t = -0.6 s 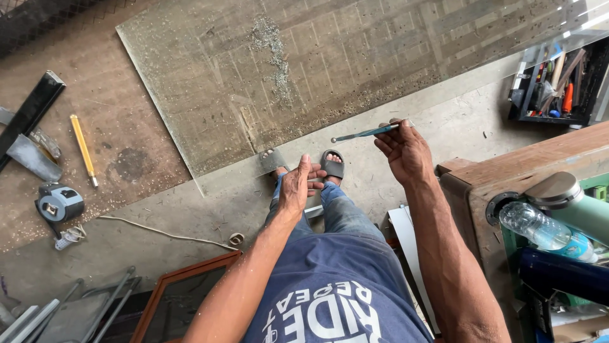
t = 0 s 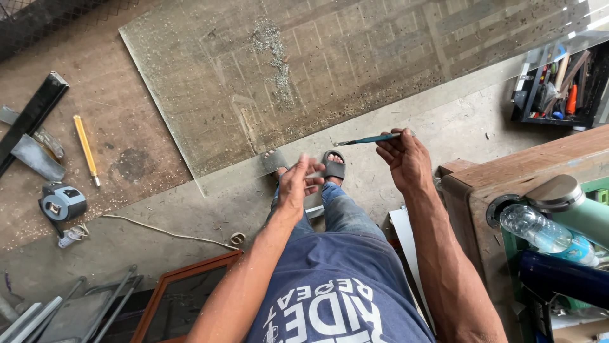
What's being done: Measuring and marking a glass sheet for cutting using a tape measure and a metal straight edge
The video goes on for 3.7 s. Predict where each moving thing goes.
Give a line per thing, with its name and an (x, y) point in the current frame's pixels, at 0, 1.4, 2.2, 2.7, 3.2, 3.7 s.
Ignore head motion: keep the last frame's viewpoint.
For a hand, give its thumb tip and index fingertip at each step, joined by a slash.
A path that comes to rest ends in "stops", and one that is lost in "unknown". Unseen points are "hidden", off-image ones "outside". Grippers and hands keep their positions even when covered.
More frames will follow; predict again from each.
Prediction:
teal glass cutter: (369, 139) (356, 188) (329, 162) (326, 159) (328, 163) (341, 174)
left hand: (303, 155)/(316, 159) (329, 174)/(322, 148) (309, 168)/(332, 125) (307, 165)/(330, 124) (304, 167)/(326, 126) (186, 187)/(165, 182)
right hand: (407, 130)/(395, 131) (353, 202)/(354, 189) (352, 137)/(329, 143) (353, 136)/(330, 142) (356, 139)/(332, 141) (365, 139)/(345, 149)

